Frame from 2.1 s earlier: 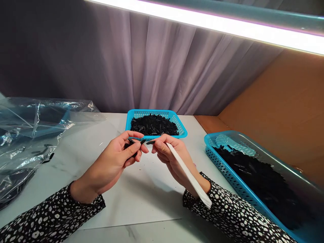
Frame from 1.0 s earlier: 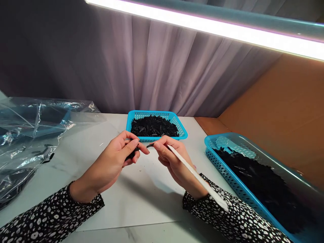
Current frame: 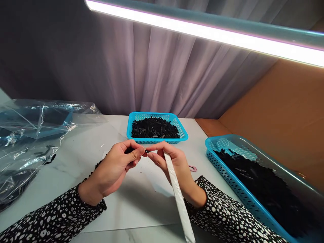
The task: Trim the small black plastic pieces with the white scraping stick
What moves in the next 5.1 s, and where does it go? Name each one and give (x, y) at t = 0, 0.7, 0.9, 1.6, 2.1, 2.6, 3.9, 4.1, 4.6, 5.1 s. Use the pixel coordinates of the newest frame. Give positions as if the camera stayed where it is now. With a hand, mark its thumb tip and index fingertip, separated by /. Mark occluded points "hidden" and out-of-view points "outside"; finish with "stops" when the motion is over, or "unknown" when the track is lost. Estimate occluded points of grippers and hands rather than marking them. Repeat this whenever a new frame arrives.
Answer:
white scraping stick: (178, 196) (183, 194) (183, 194) (208, 179) (185, 153) (197, 148) (185, 227) (189, 232) (202, 211) (194, 214)
handful of small black plastic pieces: (131, 150) (132, 147) (132, 150) (133, 153) (130, 150) (130, 158) (132, 165) stops
left hand: (149, 145)/(140, 156) (143, 151)/(144, 146) (148, 152)/(146, 151) (152, 156)/(148, 159) (149, 149)/(146, 151) (146, 153)/(144, 154) (150, 163)/(146, 165) (150, 164)/(146, 167) (149, 160)/(145, 162) (152, 158)/(144, 169)
right hand: (146, 153)/(146, 151) (149, 150)/(149, 151) (149, 151)/(149, 152) (154, 154)/(154, 160) (158, 126)/(161, 136) (164, 127)/(153, 127) (157, 182)/(152, 188) (162, 180)/(154, 186) (163, 177)/(167, 183) (158, 183)/(161, 184)

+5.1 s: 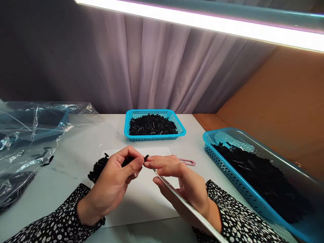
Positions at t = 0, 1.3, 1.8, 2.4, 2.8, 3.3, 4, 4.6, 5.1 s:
white scraping stick: (190, 207) (194, 207) (183, 211) (194, 209) (183, 213) (216, 195) (169, 195) (193, 177) (157, 191)
handful of small black plastic pieces: (129, 161) (129, 167) (128, 169) (128, 169) (129, 169) (128, 167) (127, 160) (129, 158) (127, 159)
left hand: (147, 154)/(140, 166) (152, 166)/(143, 166) (148, 166)/(143, 171) (149, 165)/(144, 169) (150, 165)/(144, 171) (149, 162)/(142, 166) (146, 151)/(140, 162) (144, 149)/(141, 155) (146, 152)/(135, 162)
right hand: (155, 178)/(157, 180) (157, 176)/(154, 181) (158, 174)/(153, 184) (159, 178)/(157, 186) (158, 174)/(153, 186) (168, 154)/(164, 153) (146, 159)/(144, 156) (155, 149)/(153, 150) (140, 161)/(136, 157)

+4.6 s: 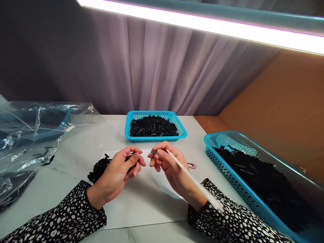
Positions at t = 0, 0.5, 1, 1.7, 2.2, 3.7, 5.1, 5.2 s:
white scraping stick: (194, 180) (156, 194) (170, 198) (166, 199) (186, 137) (183, 218) (183, 199) (195, 203)
handful of small black plastic pieces: (130, 159) (127, 160) (126, 163) (127, 160) (125, 156) (123, 161) stops
left hand: (145, 151)/(141, 157) (146, 154)/(135, 163) (139, 145)/(140, 155) (146, 153)/(143, 160) (143, 150)/(140, 157) (143, 156)/(137, 168) (141, 155)/(139, 162) (141, 155)/(138, 161)
right hand: (155, 151)/(153, 152) (140, 163)/(136, 159) (146, 158)/(146, 153) (144, 162)/(147, 161) (161, 115)/(153, 114) (150, 179)/(144, 188) (163, 151)/(152, 151) (158, 157)/(150, 156)

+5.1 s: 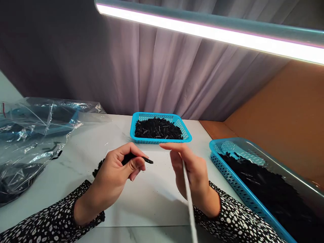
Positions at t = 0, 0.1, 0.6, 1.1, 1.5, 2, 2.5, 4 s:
white scraping stick: (189, 200) (202, 204) (194, 199) (197, 198) (195, 198) (206, 190) (205, 198) (197, 197)
left hand: (148, 154)/(145, 161) (148, 154)/(145, 160) (145, 145)/(144, 158) (144, 148)/(145, 151) (148, 151)/(147, 153) (152, 153)/(143, 159) (148, 152)/(147, 154) (146, 150)/(147, 150)
right hand: (170, 152)/(159, 151) (165, 157)/(156, 156) (155, 155)/(153, 153) (156, 153)/(155, 152) (157, 150)/(156, 152) (158, 152)/(156, 149) (160, 149)/(157, 153) (158, 149)/(162, 161)

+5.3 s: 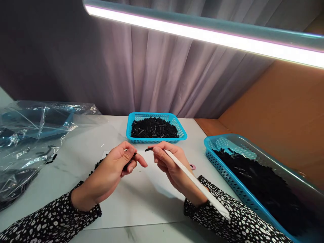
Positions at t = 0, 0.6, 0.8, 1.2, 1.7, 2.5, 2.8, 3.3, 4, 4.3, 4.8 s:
white scraping stick: (195, 182) (187, 191) (170, 199) (188, 195) (202, 188) (176, 197) (192, 189) (195, 186) (185, 196) (189, 194) (194, 184)
left hand: (138, 144)/(139, 156) (144, 149)/(141, 155) (141, 147)/(141, 157) (141, 154)/(145, 150) (137, 150)/(144, 149) (142, 155)/(146, 146) (140, 158)/(147, 151) (143, 153)/(142, 155) (143, 152)/(144, 153) (139, 144)/(136, 157) (139, 151)/(143, 154)
right hand: (153, 147)/(153, 156) (147, 156)/(146, 156) (144, 159)/(141, 158) (151, 150)/(148, 153) (155, 147)/(159, 159) (145, 158)/(143, 159) (150, 150)/(153, 157) (151, 151)/(149, 149) (146, 156)/(145, 158) (149, 152)/(146, 152) (151, 148)/(151, 154)

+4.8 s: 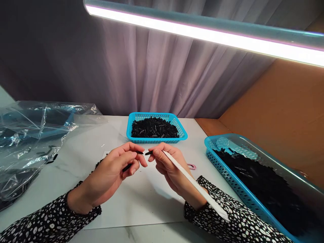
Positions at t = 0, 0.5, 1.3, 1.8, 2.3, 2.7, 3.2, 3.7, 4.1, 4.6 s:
white scraping stick: (194, 184) (194, 183) (192, 190) (199, 183) (182, 201) (184, 199) (196, 195) (215, 168) (184, 198) (194, 184)
handful of small black plastic pieces: (129, 164) (134, 161) (133, 158) (135, 166) (136, 169) (138, 160) (138, 156) (141, 153) (141, 156) hidden
left hand: (139, 151)/(144, 153) (143, 154)/(141, 155) (138, 156)/(141, 151) (148, 153)/(143, 154) (149, 158)/(143, 154) (143, 150)/(141, 145) (143, 151)/(139, 154) (144, 153)/(136, 158) (143, 155)/(136, 155) (130, 159)/(128, 161)
right hand: (152, 148)/(151, 154) (152, 149)/(147, 153) (151, 148)/(154, 159) (152, 149)/(148, 154) (142, 162)/(140, 160) (146, 158)/(143, 156) (151, 150)/(149, 156) (162, 143)/(161, 154) (145, 159)/(143, 156) (150, 149)/(157, 160)

